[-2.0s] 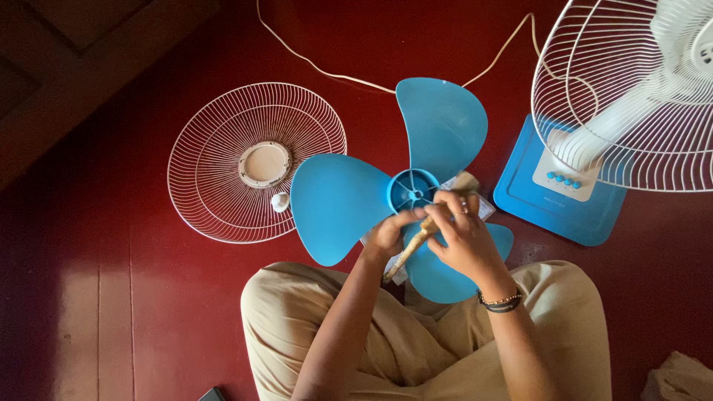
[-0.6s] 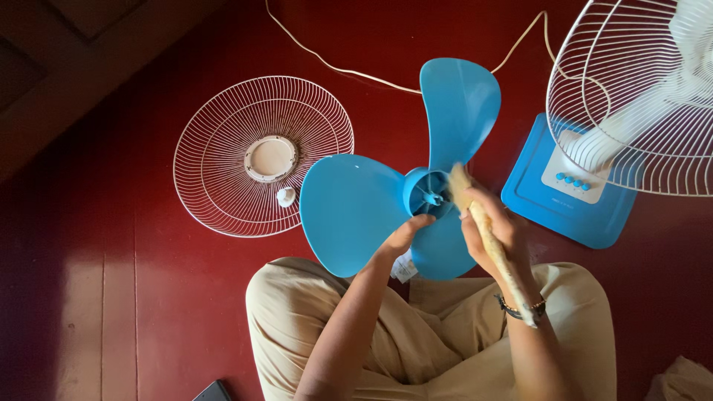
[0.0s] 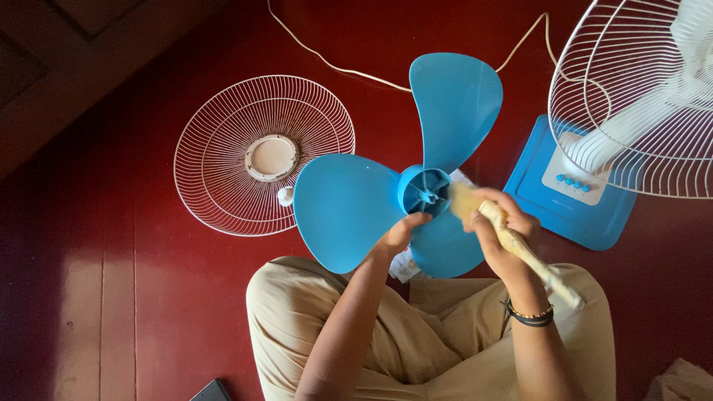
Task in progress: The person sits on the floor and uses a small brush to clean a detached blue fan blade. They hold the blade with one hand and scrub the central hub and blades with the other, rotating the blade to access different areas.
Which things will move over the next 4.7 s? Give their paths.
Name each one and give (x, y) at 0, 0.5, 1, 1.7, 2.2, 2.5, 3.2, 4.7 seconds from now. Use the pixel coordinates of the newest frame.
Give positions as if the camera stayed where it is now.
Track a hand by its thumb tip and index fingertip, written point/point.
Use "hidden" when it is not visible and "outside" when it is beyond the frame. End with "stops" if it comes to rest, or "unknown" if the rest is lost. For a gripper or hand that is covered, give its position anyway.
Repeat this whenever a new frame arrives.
wooden-handled paintbrush: (509, 238) (507, 241) (496, 251) (483, 242) (485, 240) (477, 236) (504, 243) (484, 235)
left hand: (426, 217)/(429, 218) (428, 218)/(433, 215) (427, 217)/(430, 210) (430, 221)/(434, 219) (430, 218)/(435, 213) (427, 217)/(432, 217) (421, 211)/(430, 209) (411, 228)/(410, 198)
right hand: (475, 212)/(472, 194) (469, 217)/(467, 200) (458, 233)/(455, 216) (458, 219)/(455, 199) (460, 214)/(457, 194) (456, 214)/(453, 196) (461, 224)/(456, 211) (441, 221)/(455, 212)

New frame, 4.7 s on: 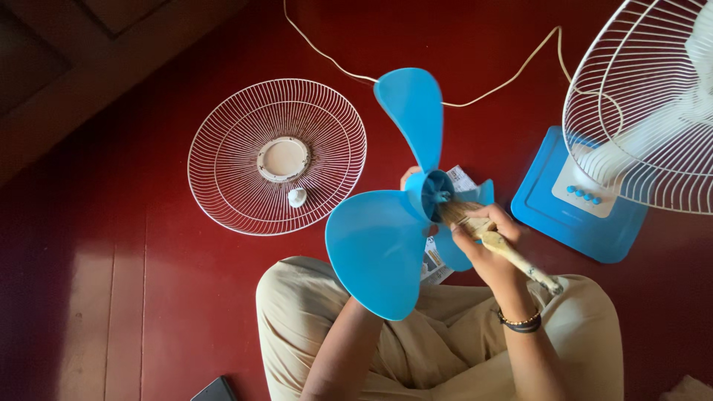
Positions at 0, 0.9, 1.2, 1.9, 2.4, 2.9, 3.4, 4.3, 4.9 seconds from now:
wooden-handled paintbrush: (496, 242) (497, 240) (462, 250) (533, 246) (501, 252) (494, 249) (513, 248) (488, 250) (503, 258)
left hand: (423, 232)/(422, 202) (418, 234)/(419, 204) (414, 235)/(414, 205) (427, 225)/(436, 205) (427, 226)/(436, 212) (427, 226)/(435, 215) (417, 229)/(426, 211) (415, 226)/(418, 215) (417, 229)/(418, 220)
right hand: (453, 226)/(467, 217) (457, 222)/(470, 216) (442, 230)/(459, 219) (496, 222)/(522, 202) (475, 229)/(480, 206) (476, 225)/(475, 203) (488, 220)/(495, 200) (471, 228)/(470, 207) (477, 231)/(481, 212)

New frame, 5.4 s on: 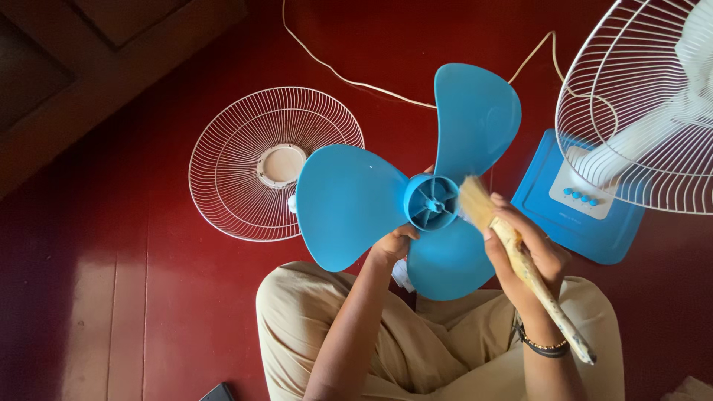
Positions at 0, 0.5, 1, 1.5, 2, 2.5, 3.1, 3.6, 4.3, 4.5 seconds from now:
blue three-bladed fan propeller: (431, 203) (440, 207) (438, 209) (429, 200) (431, 201) (431, 201) (414, 184) (411, 177) (410, 179) (403, 178)
wooden-handled paintbrush: (519, 257) (500, 250) (525, 248) (543, 240) (536, 243) (523, 249) (530, 250) (477, 232) (503, 223) (489, 230)
left hand: (417, 233)/(423, 218) (421, 232)/(428, 222) (417, 231)/(423, 223) (411, 225)/(427, 216) (419, 219)/(433, 210) (421, 218)/(430, 206) (411, 203)/(414, 186) (406, 195)/(413, 193) (400, 194)/(410, 192) (396, 193)/(404, 191)
right hand: (490, 231)/(500, 208) (471, 226)/(471, 205) (485, 227)/(489, 202) (508, 214)/(516, 193) (500, 217)/(509, 198) (489, 223)/(497, 205) (488, 228)/(489, 212) (450, 218)/(449, 205) (484, 200)/(489, 191) (471, 208)/(475, 196)

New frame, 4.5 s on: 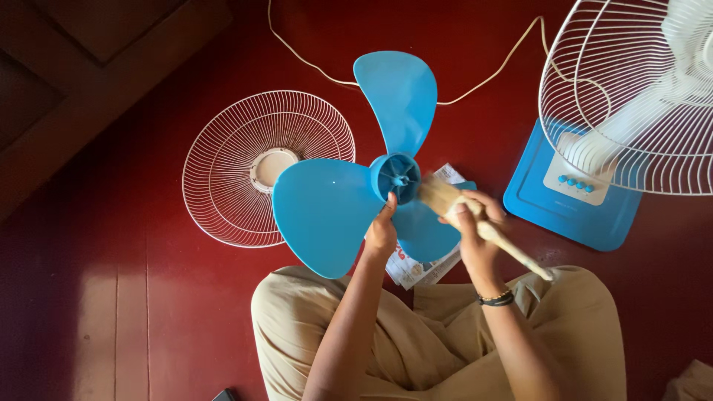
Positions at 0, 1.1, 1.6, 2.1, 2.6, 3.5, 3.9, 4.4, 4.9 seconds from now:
blue three-bladed fan propeller: (396, 179) (380, 184) (364, 186) (363, 186) (365, 188) (375, 183) (382, 184) (382, 186) (375, 181)
wooden-handled paintbrush: (481, 226) (510, 219) (509, 222) (509, 221) (533, 219) (499, 227) (463, 237) (446, 238) (451, 238)
left hand: (389, 194)/(398, 192) (378, 205)/(381, 194) (364, 207)/(365, 195) (366, 206)/(369, 193) (363, 205)/(366, 189) (379, 203)/(383, 189) (385, 202)/(389, 191) (384, 202)/(391, 195) (376, 198)/(379, 193)
right hand: (462, 205)/(466, 193) (495, 200)/(499, 193) (492, 205)/(493, 202) (493, 202)/(501, 191) (523, 196)/(532, 187) (480, 204)/(487, 189) (439, 220)/(438, 207) (421, 232)/(416, 221) (438, 235)/(440, 230)

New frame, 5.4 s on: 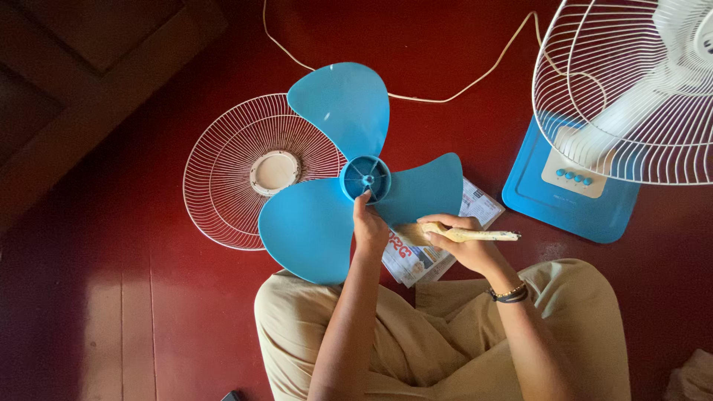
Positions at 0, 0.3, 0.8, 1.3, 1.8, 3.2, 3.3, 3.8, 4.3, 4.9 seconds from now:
blue three-bladed fan propeller: (365, 180) (366, 180) (366, 180) (366, 180) (381, 181) (370, 179) (371, 179) (379, 180) (381, 177) (383, 177)
wooden-handled paintbrush: (453, 234) (466, 228) (497, 214) (473, 227) (476, 223) (486, 216) (503, 211) (522, 208) (514, 217) (522, 223)
left hand: (367, 192)/(368, 186) (366, 192)/(366, 186) (366, 192)/(366, 184) (366, 192)/(368, 185) (377, 191)/(384, 182) (366, 187)/(373, 179) (365, 186)/(373, 178) (374, 190)/(382, 182) stops
right hand: (428, 234)/(421, 223) (442, 231)/(437, 222) (474, 199)/(477, 186) (448, 214)/(449, 198) (453, 206)/(455, 191) (459, 210)/(457, 192) (478, 197)/(478, 181) (505, 195)/(498, 186) (488, 201)/(472, 190) (492, 204)/(466, 196)

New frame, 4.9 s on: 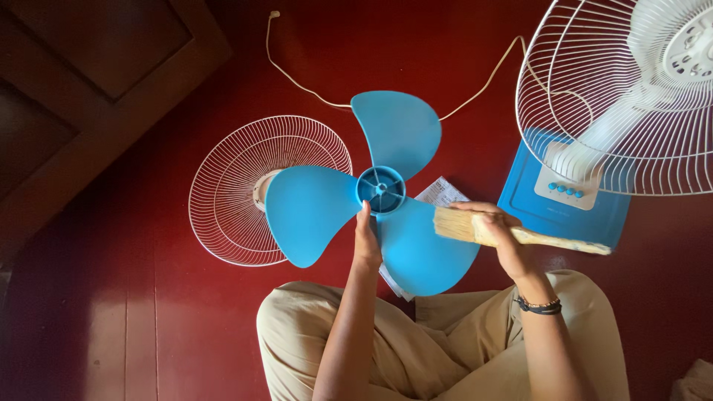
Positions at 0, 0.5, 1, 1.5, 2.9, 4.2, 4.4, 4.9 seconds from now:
blue three-bladed fan propeller: (381, 190) (382, 197) (391, 204) (392, 210) (403, 199) stops
wooden-handled paintbrush: (515, 234) (524, 238) (498, 251) (497, 254) (494, 252) (464, 256) (476, 253) (501, 249)
left hand: (364, 202)/(379, 192) (373, 217)/(386, 200) (387, 225)/(392, 205) (388, 228)/(395, 206) (367, 207)/(392, 191) (381, 205)/(398, 195) stops
right hand: (485, 216)/(460, 209) (524, 232)/(489, 195) (461, 228)/(463, 203) (458, 230)/(461, 206) (459, 230)/(460, 208) (434, 232)/(435, 211) (437, 237)/(434, 217) (473, 222)/(479, 199)

